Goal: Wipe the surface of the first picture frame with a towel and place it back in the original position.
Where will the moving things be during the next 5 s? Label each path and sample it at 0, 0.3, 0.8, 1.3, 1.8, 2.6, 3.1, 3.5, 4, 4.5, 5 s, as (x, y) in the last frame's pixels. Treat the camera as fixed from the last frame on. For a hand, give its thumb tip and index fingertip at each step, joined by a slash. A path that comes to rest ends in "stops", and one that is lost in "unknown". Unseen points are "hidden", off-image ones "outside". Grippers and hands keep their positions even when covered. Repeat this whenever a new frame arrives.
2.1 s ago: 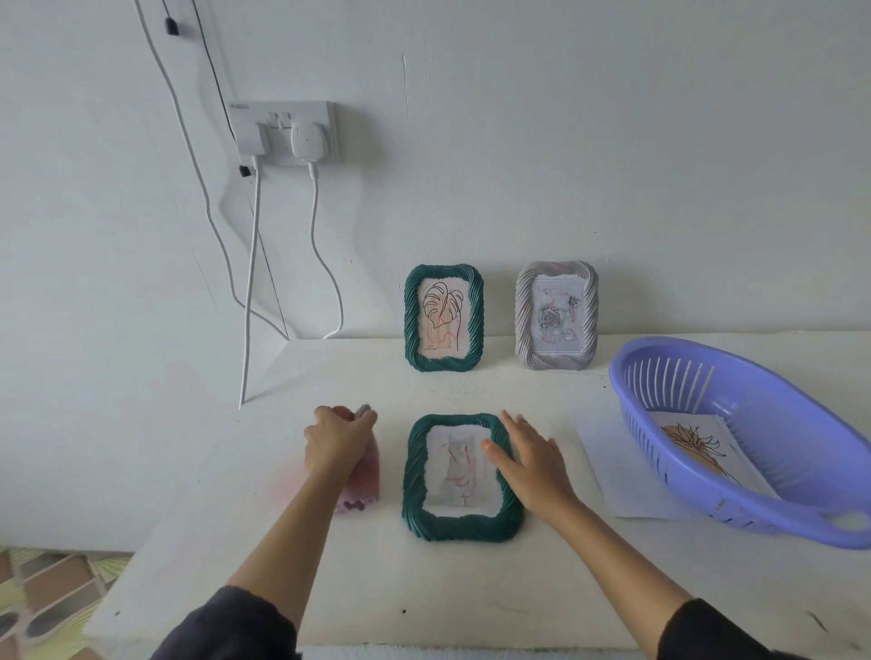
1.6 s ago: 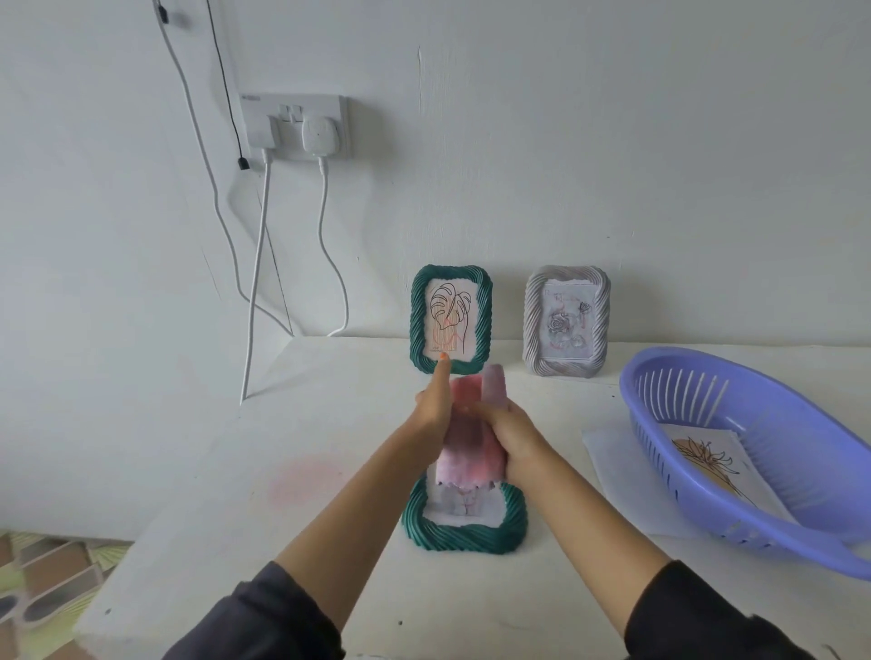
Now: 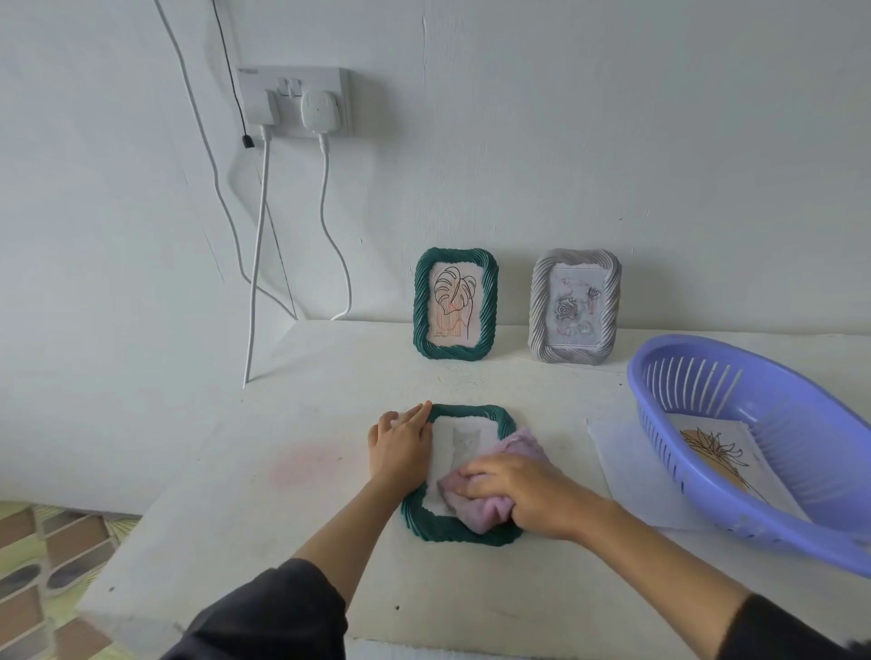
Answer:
pink tie-dye towel: (490, 490) (480, 455) (481, 459) (546, 426) (448, 432) (328, 461) (320, 455) stops
green picture frame with cat drawing: (461, 471) (461, 471) (461, 471) (461, 471) (461, 471) (461, 471) (461, 471) (457, 455) (355, 313) (340, 290) (344, 298)
left hand: (421, 421)/(428, 398) (423, 420)/(429, 397) (423, 421)/(429, 398) (424, 389)/(416, 379) (442, 390)/(457, 408) (342, 419)/(334, 402) (405, 429)/(394, 421) (411, 442)/(417, 434) (337, 325)/(328, 310) (327, 306)/(321, 295) (326, 324)/(319, 311)
right hand: (489, 489)/(453, 485) (477, 450)/(446, 436) (482, 453)/(451, 447) (548, 416)/(521, 387) (461, 402)/(478, 386) (504, 454)/(512, 423) (510, 449)/(529, 462) (484, 449)/(497, 436) (399, 330)/(391, 305) (378, 309)/(374, 295) (375, 330)/(382, 315)

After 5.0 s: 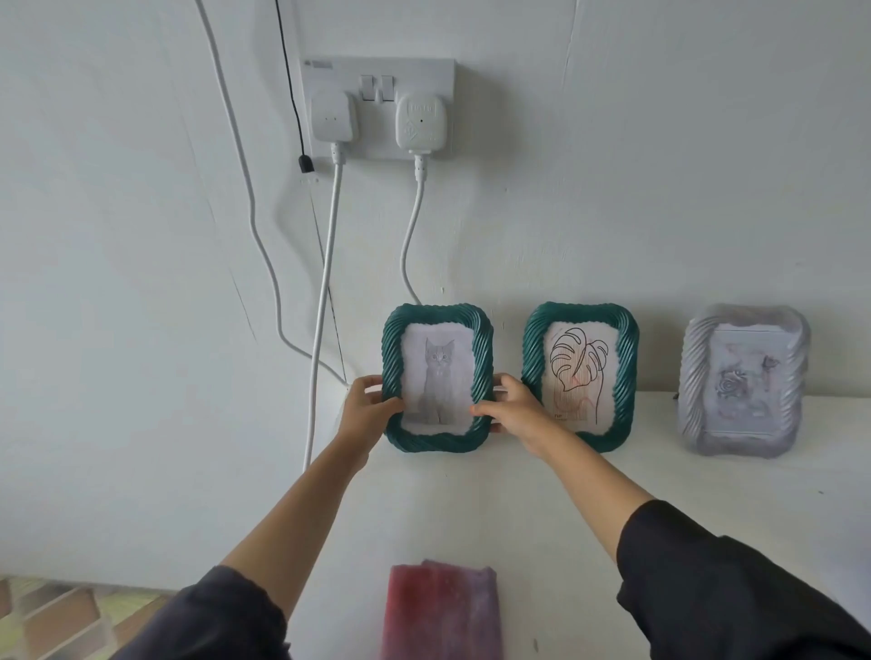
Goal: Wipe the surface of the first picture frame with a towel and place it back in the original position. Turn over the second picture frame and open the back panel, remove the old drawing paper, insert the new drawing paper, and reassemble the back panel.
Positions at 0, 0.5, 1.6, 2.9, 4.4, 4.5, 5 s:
green rope-edged picture frame: (580, 376) (580, 376) (592, 397) (707, 656) outside stops
paper with monstera leaf drawing: (580, 376) (580, 376) (588, 396) hidden hidden hidden hidden
left hand: (401, 404)/(387, 382) (395, 410)/(384, 387) (530, 415)/(528, 353) (622, 580)/(607, 514) (603, 531)/(593, 531) stops
right hand: (468, 411)/(475, 390) (468, 427)/(474, 398) (638, 422)/(649, 353) (771, 582)/(738, 546) (711, 547)/(703, 551) stops

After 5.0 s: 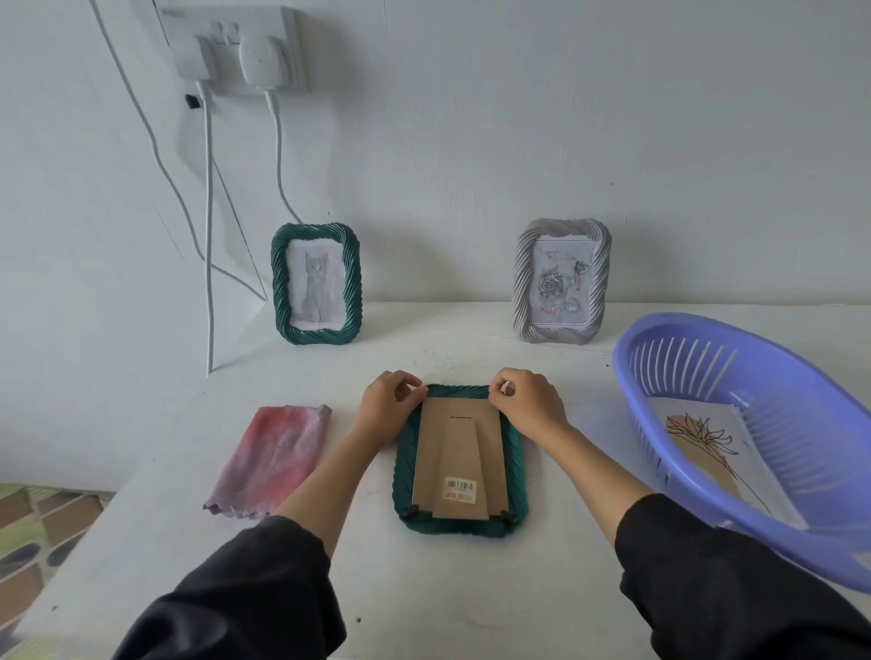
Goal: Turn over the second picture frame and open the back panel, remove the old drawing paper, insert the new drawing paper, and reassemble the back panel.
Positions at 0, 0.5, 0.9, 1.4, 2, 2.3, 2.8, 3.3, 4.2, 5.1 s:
brown cardboard back panel: (460, 456) (460, 456) (460, 456) (460, 456) (460, 456) (460, 456) (459, 455) (462, 451) (352, 444) (352, 450)
left hand: (422, 387)/(420, 388) (421, 401)/(421, 391) (425, 466)/(422, 458) (422, 521)/(426, 497) (425, 524)/(429, 509) (416, 455)/(415, 446) (415, 455)/(419, 451) (422, 444)/(430, 439) (317, 436)/(324, 421) (432, 454)/(416, 440)
right hand: (498, 394)/(493, 398) (498, 403)/(495, 395) (508, 484)/(504, 482) (488, 536)/(498, 510) (483, 537)/(494, 530) (502, 458)/(497, 446) (496, 463)/(502, 434) (497, 459)/(504, 434) (493, 467)/(495, 439) (492, 467)/(496, 440)

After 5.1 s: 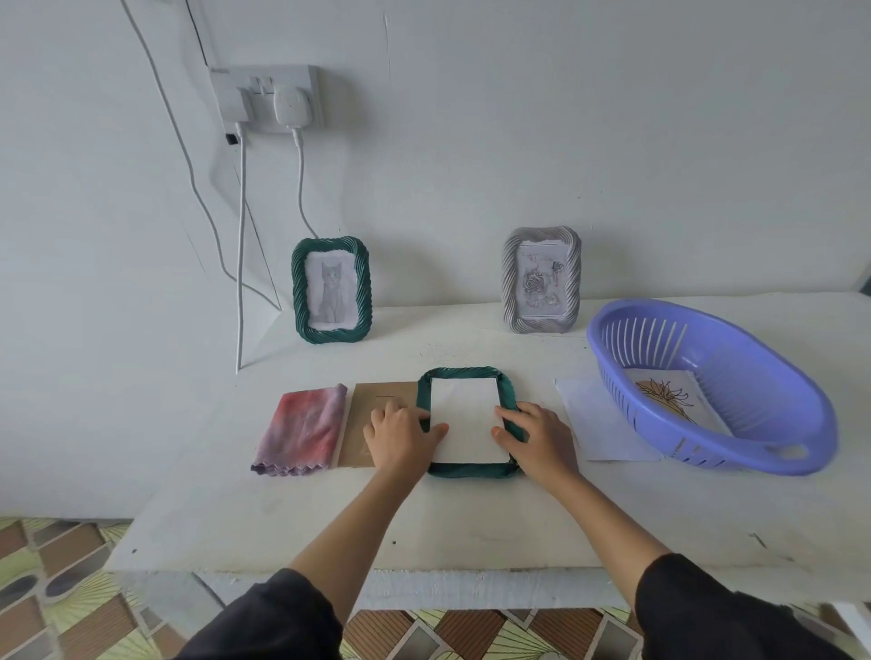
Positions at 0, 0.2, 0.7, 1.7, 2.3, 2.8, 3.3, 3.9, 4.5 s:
paper with monstera leaf drawing: (467, 420) (467, 420) (465, 418) (596, 407) (601, 418) (597, 427) stops
paper with orange flower drawing: (672, 400) (672, 400) (672, 400) hidden hidden (702, 399) (725, 394) (583, 348) (471, 416)
purple plastic basket: (709, 386) (709, 386) (709, 386) (727, 379) (718, 383) (711, 386) stops
left hand: (443, 420)/(427, 412) (441, 422)/(433, 421) (438, 421)/(427, 412) (563, 411)/(568, 404) (582, 401)/(584, 413) (624, 371)/(607, 345) (632, 358)/(608, 341) (506, 343)/(522, 351) (434, 402)/(427, 404)
right hand: (494, 428)/(495, 408) (494, 427)/(495, 407) (495, 422)/(495, 401) (635, 384)/(638, 352) (612, 387)/(625, 368) (672, 425)/(707, 402) (732, 376)/(722, 376) (533, 335)/(533, 334) (492, 412)/(504, 386)

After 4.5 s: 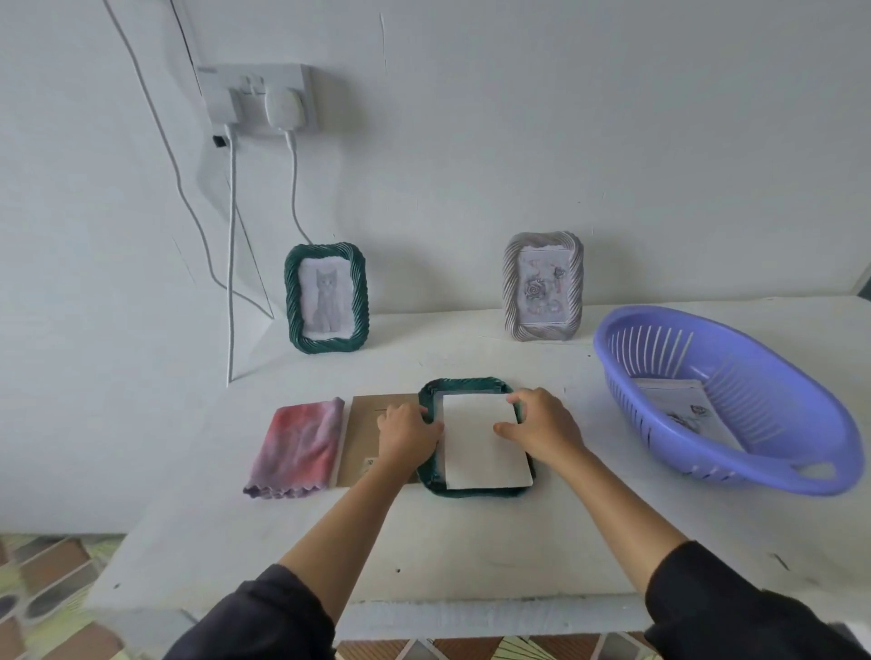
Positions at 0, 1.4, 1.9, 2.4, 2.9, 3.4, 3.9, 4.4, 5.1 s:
brown cardboard back panel: (370, 437) (370, 437) (384, 441) (380, 426) (468, 419) (478, 426) (477, 428) stops
left hand: (436, 416)/(428, 417) (385, 415)/(363, 400) (396, 427)/(358, 401) (372, 400)/(362, 375) (457, 407)/(443, 395) (469, 410)/(457, 410) (468, 412)/(458, 412) (468, 414)/(451, 415) (468, 410)/(444, 419)
right hand: (497, 425)/(508, 398) (492, 432)/(494, 410) (494, 433)/(495, 411) (494, 431)/(494, 407) (495, 412)/(490, 394) (505, 415)/(497, 404) (502, 416)/(497, 411) (505, 410)/(507, 417) (500, 402)/(499, 408)

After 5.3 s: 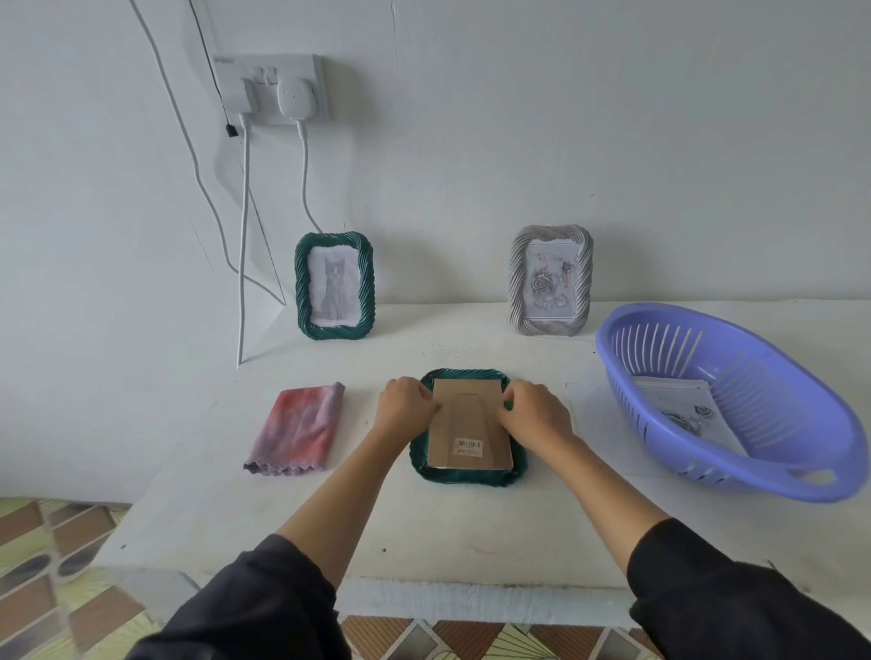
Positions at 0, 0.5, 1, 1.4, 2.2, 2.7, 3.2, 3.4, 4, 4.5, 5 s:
left hand: (436, 399)/(430, 404) (432, 456)/(427, 445) (434, 457)/(427, 443) (431, 468)/(431, 459) (434, 457)/(431, 458) (431, 457)/(429, 457) (423, 381)/(423, 373) (431, 375)/(432, 365) (435, 379)/(435, 370) (437, 381)/(438, 373) (438, 381)/(439, 379)
right hand: (505, 406)/(507, 405) (503, 450)/(510, 456) (503, 458)/(505, 455) (496, 476)/(510, 468) (500, 455)/(521, 466) (499, 458)/(516, 471) (504, 380)/(500, 369) (497, 377)/(496, 369) (502, 383)/(497, 382) (503, 382)/(498, 385) (506, 387)/(500, 392)

